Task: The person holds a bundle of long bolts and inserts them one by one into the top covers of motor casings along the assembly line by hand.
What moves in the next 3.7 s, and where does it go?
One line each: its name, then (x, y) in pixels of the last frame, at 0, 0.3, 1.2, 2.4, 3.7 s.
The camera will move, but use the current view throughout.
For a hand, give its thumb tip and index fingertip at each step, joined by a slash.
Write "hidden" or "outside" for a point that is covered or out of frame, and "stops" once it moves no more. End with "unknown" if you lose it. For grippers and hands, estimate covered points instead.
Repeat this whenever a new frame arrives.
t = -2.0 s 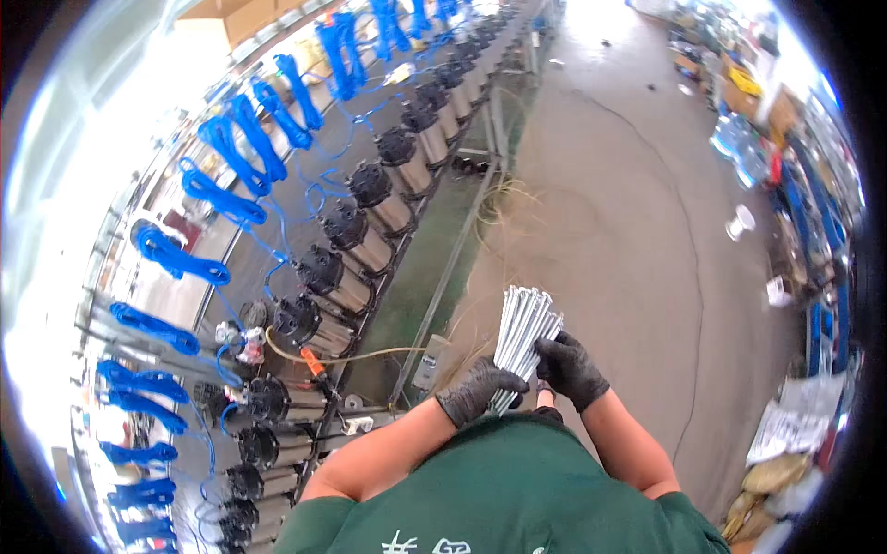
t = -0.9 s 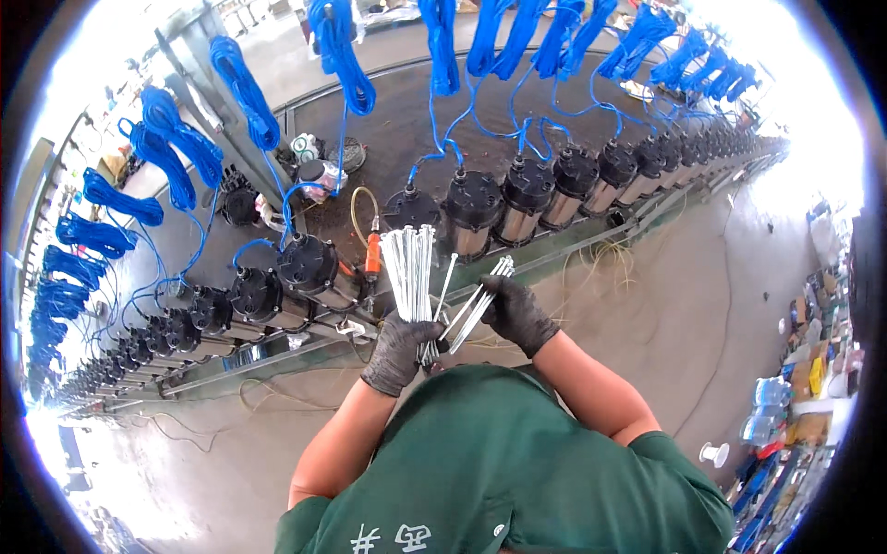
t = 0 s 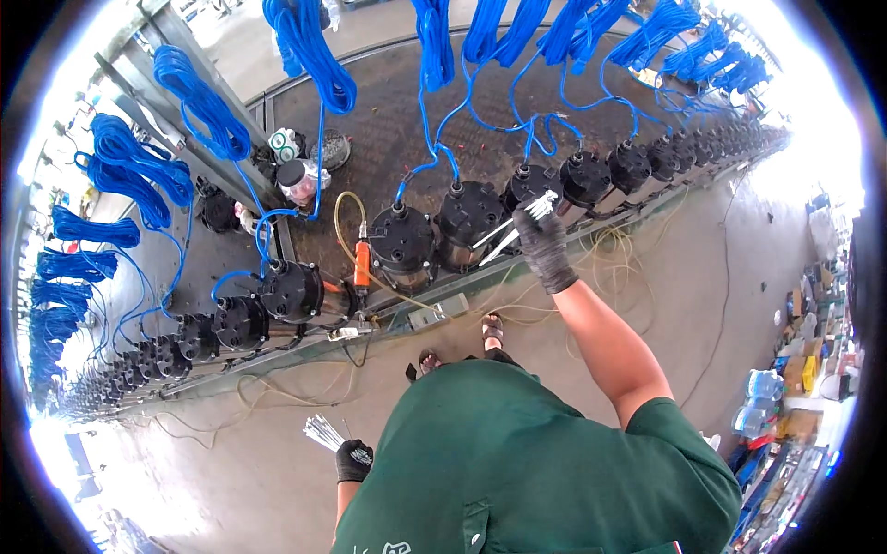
large bundle of long silver bolts: (330, 436) (338, 429) (330, 414) (329, 409) (343, 407)
small bunch of long silver bolts: (516, 226) (490, 217) (562, 257) (571, 259) (532, 226)
left hand: (352, 443)/(351, 445) (359, 434)/(358, 436) (353, 422)/(357, 422) (354, 416)/(358, 415) (365, 412)/(371, 410)
right hand: (516, 216)/(516, 214) (481, 233)/(485, 224) (578, 234)/(576, 237) (580, 232)/(574, 238) (539, 232)/(539, 225)

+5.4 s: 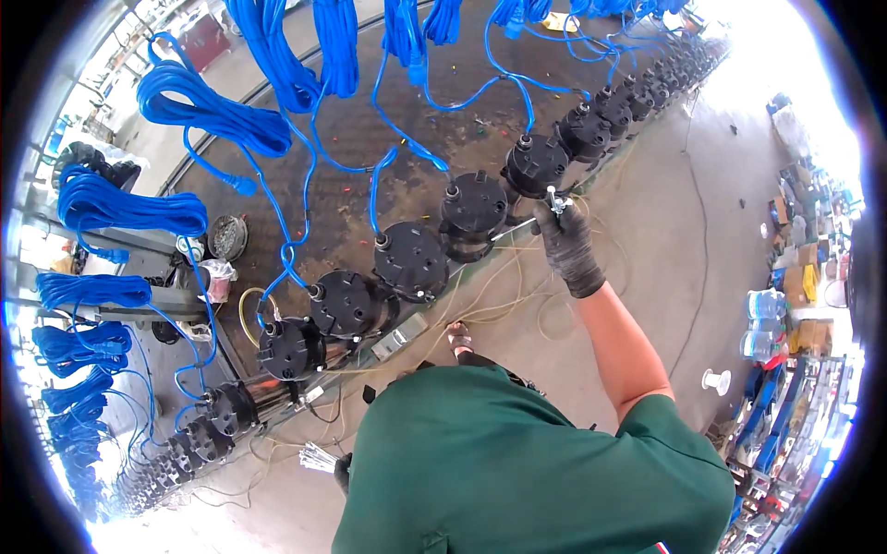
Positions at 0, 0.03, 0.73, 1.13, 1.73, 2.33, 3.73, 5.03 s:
large bundle of long silver bolts: (320, 460) (320, 461) (327, 465) (332, 469) (343, 475) (344, 475) (334, 472) (289, 385)
small bunch of long silver bolts: (554, 204) (552, 202) (516, 242) (458, 271) (407, 272) (397, 283) (312, 291) (343, 313)
left hand: (342, 458)/(347, 456) (342, 458)/(346, 455) (350, 463)/(352, 461) (353, 464)/(354, 464) (363, 467)/(364, 467) (362, 467)/(363, 467) (355, 470)/(353, 468) (332, 410)/(329, 386)
right hand: (534, 208)/(535, 211) (532, 208)/(533, 211) (512, 248)/(510, 252) (444, 270)/(443, 271) (399, 270)/(400, 265) (382, 282)/(385, 275) (304, 295)/(306, 288) (344, 279)/(343, 277)

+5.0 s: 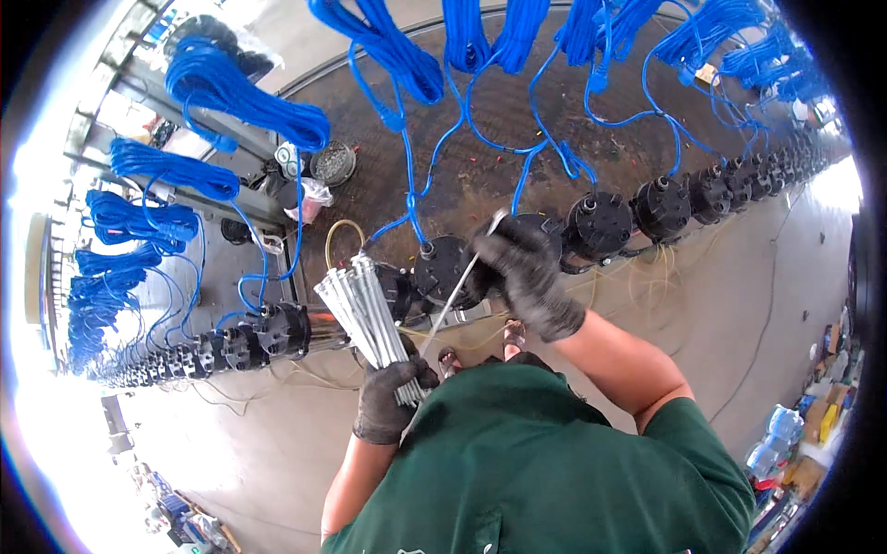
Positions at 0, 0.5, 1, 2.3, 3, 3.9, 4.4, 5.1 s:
large bundle of long silver bolts: (371, 330) (369, 331) (377, 322) (365, 291) (351, 286) (349, 282) (347, 282) (431, 292)
small bunch of long silver bolts: (462, 281) (473, 194) (467, 195) (470, 200) (476, 211) hidden hidden hidden
left hand: (408, 370)/(410, 344) (405, 374)/(406, 348) (420, 367)/(418, 338) (390, 343)/(406, 316) (374, 335)/(388, 312) (370, 328)/(388, 304) (362, 332)/(386, 307) (428, 350)/(448, 323)
right hand: (477, 251)/(473, 248) (471, 208)/(468, 195) (464, 211)/(465, 205) (468, 188)/(483, 187) (487, 210)/(489, 200) (455, 244)/(456, 212) (439, 251)/(463, 242) (452, 295)/(436, 264)

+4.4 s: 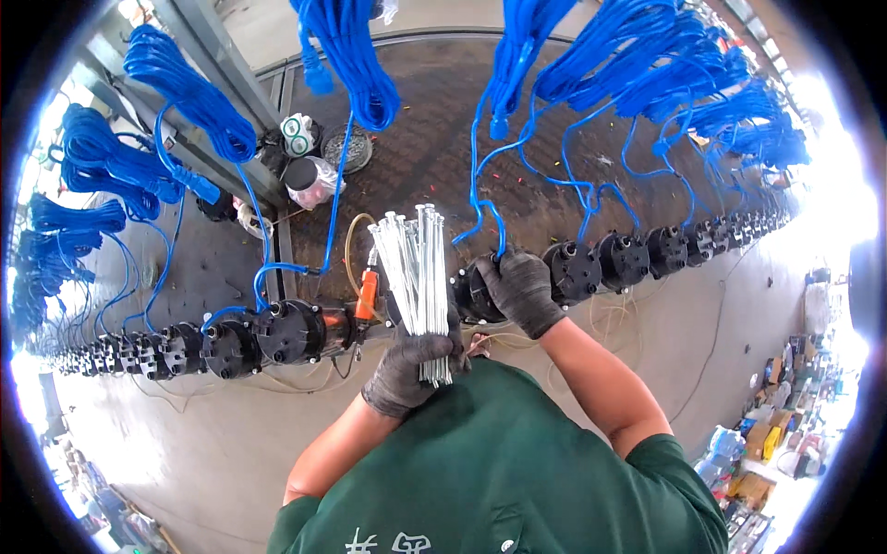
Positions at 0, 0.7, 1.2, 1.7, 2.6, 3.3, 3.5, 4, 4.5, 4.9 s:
large bundle of long silver bolts: (417, 288) (514, 307) (505, 288) (473, 291) (461, 297) (530, 283) (543, 276) (581, 283) (579, 292) (575, 280)
small bunch of long silver bolts: hidden (541, 312) (561, 319) (600, 281) (547, 263) (632, 272) (627, 267) hidden hidden hidden
left hand: (446, 346)/(454, 319) (514, 364)/(518, 338) (523, 342)/(525, 311) (493, 339)/(492, 322) (492, 352)/(492, 333) (548, 344)/(537, 325) (563, 340)/(549, 312) (598, 342)/(584, 315) (595, 345)/(582, 327) (599, 334)/(585, 304)
right hand: (481, 263)/(501, 257) (543, 312)/(519, 280) (577, 302)/(563, 295) (599, 281)/(596, 269) (543, 279)/(542, 267) (626, 269)/(627, 267) (618, 266)/(621, 262) (621, 276)/(606, 258) (608, 283)/(591, 274) (600, 270)/(596, 274)

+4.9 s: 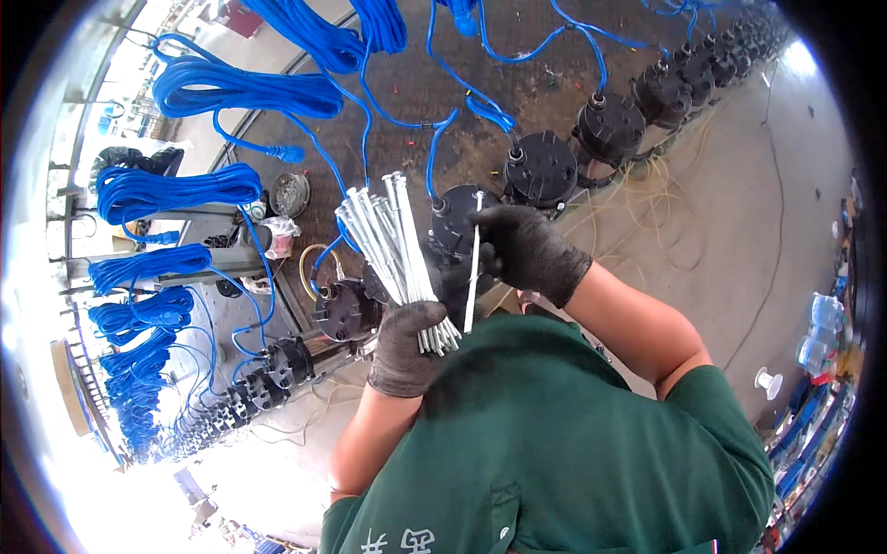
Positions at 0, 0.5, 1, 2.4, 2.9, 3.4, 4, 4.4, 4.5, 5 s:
large bundle of long silver bolts: (396, 260) (342, 258) (356, 258) (386, 251) (393, 249) (371, 242) (364, 237) stops
long silver bolt: (474, 260) (508, 209) (485, 147) hidden hidden hidden hidden hidden hidden hidden
small bunch of long silver bolts: hidden hidden hidden (423, 240) (453, 244) (516, 242) (533, 185) (530, 170) (530, 170) (509, 176)
left hand: (438, 311)/(452, 266) (392, 290)/(386, 272) (397, 287)/(390, 266) (416, 310)/(415, 262) (432, 301)/(428, 263) (407, 274)/(403, 248) (400, 265)/(403, 246) stops
right hand: (479, 211)/(474, 218) (523, 159)/(517, 171) (477, 159)/(479, 144) (420, 245)/(407, 233) (444, 248)/(441, 243) (535, 224)/(530, 215) (525, 186)/(529, 176) (514, 183)/(517, 175) (513, 187)/(517, 179) (511, 193)/(506, 182)

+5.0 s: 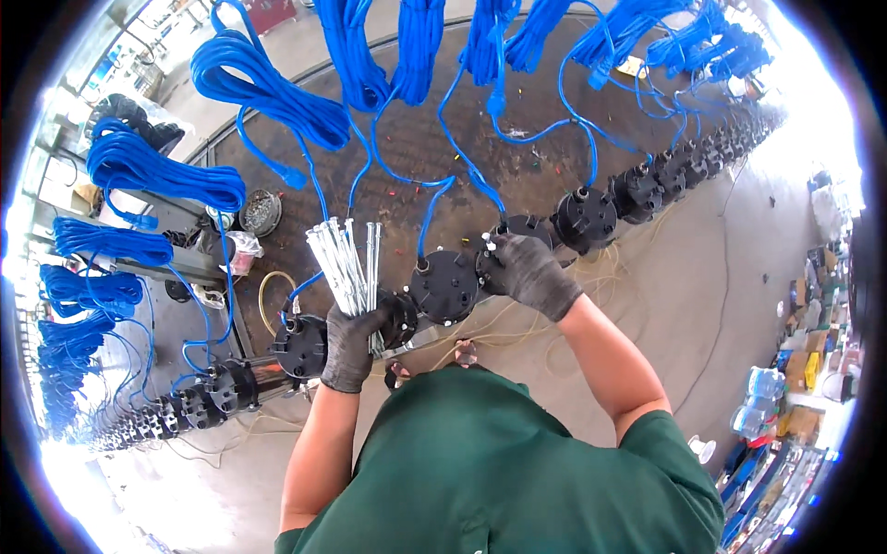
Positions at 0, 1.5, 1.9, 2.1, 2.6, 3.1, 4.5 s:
large bundle of long silver bolts: (351, 277) (360, 290) (415, 298) (415, 296) (352, 277) (336, 282) (337, 283)
small bunch of long silver bolts: hidden (391, 273) (458, 299) (468, 304) (586, 254) (581, 234) (621, 244)
left hand: (378, 314)/(382, 293) (389, 333)/(394, 311) (441, 360)/(445, 341) (448, 352)/(448, 323) (389, 320)/(385, 302) (366, 316)/(360, 302) (370, 316)/(365, 301)
right hand: (488, 264)/(485, 252) (521, 216)/(518, 197) (463, 297)/(441, 278) (472, 294)/(455, 278) (594, 255)/(592, 240) (579, 231)/(584, 225) (623, 238)/(623, 233)

